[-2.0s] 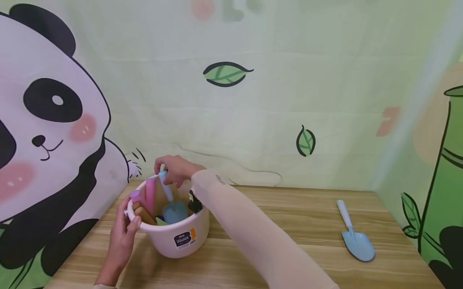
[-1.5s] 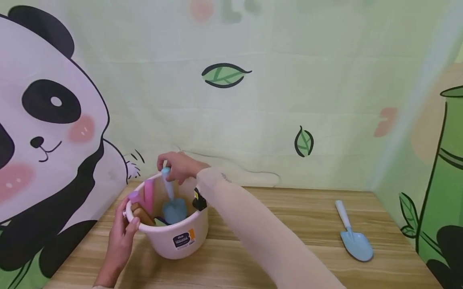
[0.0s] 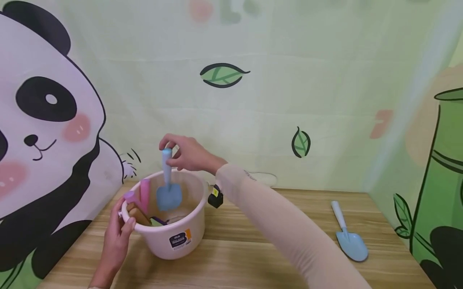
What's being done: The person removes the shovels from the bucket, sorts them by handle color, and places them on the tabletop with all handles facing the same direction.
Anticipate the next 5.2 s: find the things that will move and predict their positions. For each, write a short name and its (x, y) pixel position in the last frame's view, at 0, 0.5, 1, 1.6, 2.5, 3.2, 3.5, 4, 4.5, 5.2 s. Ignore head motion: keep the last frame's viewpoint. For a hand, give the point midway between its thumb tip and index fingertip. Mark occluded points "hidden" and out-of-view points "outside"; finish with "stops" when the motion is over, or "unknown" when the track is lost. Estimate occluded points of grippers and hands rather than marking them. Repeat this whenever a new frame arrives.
light blue toy shovel: (169, 183) (171, 174) (180, 162) (202, 152) (238, 155) (266, 158) (277, 161) (296, 166) (314, 171) (320, 183)
right hand: (166, 156) (171, 147) (181, 135) (200, 122) (235, 126) (260, 131) (271, 133) (290, 138) (307, 143) (312, 152)

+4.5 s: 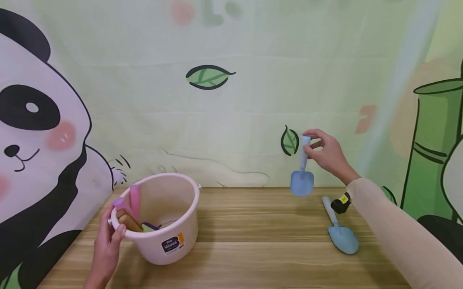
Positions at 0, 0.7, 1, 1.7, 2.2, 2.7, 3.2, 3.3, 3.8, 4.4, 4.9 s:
light blue toy shovel: (303, 169) (310, 180) (311, 190) (313, 207) (314, 215) (314, 220) (314, 223) stops
right hand: (295, 141) (301, 150) (301, 158) (299, 174) (298, 181) (297, 187) (296, 191) (297, 191) (296, 193) stops

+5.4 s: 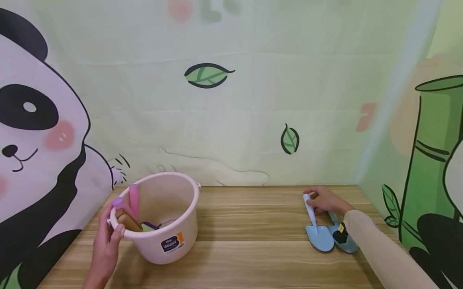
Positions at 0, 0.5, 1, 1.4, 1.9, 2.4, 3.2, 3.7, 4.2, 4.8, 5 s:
right hand: (297, 194) (298, 192) (296, 186) (289, 182) (279, 176) (264, 171) (237, 166) (224, 162) (207, 162) (181, 168) (172, 171)

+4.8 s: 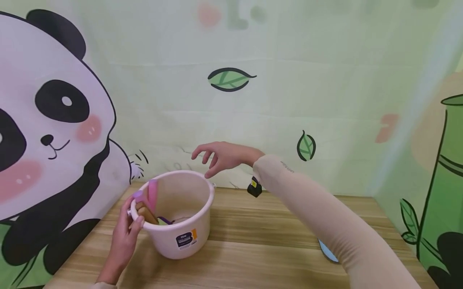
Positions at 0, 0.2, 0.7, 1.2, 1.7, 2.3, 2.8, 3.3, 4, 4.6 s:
right hand: (199, 166) (191, 169) (169, 183) (153, 200) (149, 209) (149, 212) (150, 212) (151, 211) (157, 202) (160, 195)

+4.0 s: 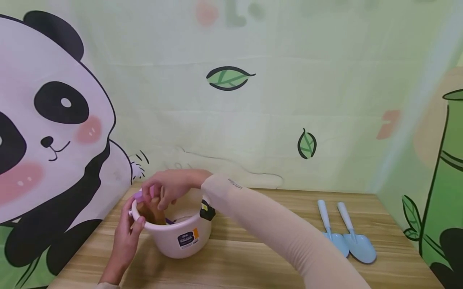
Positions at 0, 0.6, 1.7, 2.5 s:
green trowel with wooden handle: (160, 216) (165, 215) (180, 173) (203, 146)
right hand: (158, 202) (161, 195) (179, 147) (203, 120)

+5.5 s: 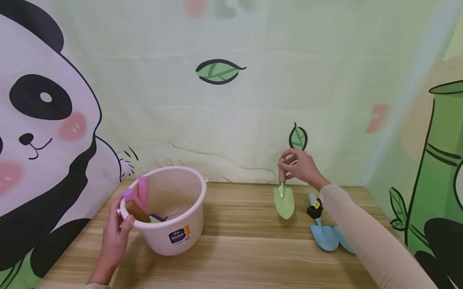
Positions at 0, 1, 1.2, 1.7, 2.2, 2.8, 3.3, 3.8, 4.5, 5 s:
green trowel with wooden handle: (282, 188) (284, 208) (284, 209) (286, 215) (286, 219) (287, 223) stops
right hand: (273, 161) (275, 180) (275, 180) (275, 185) (275, 192) (275, 195) (275, 195) (274, 196) (275, 190) (273, 181)

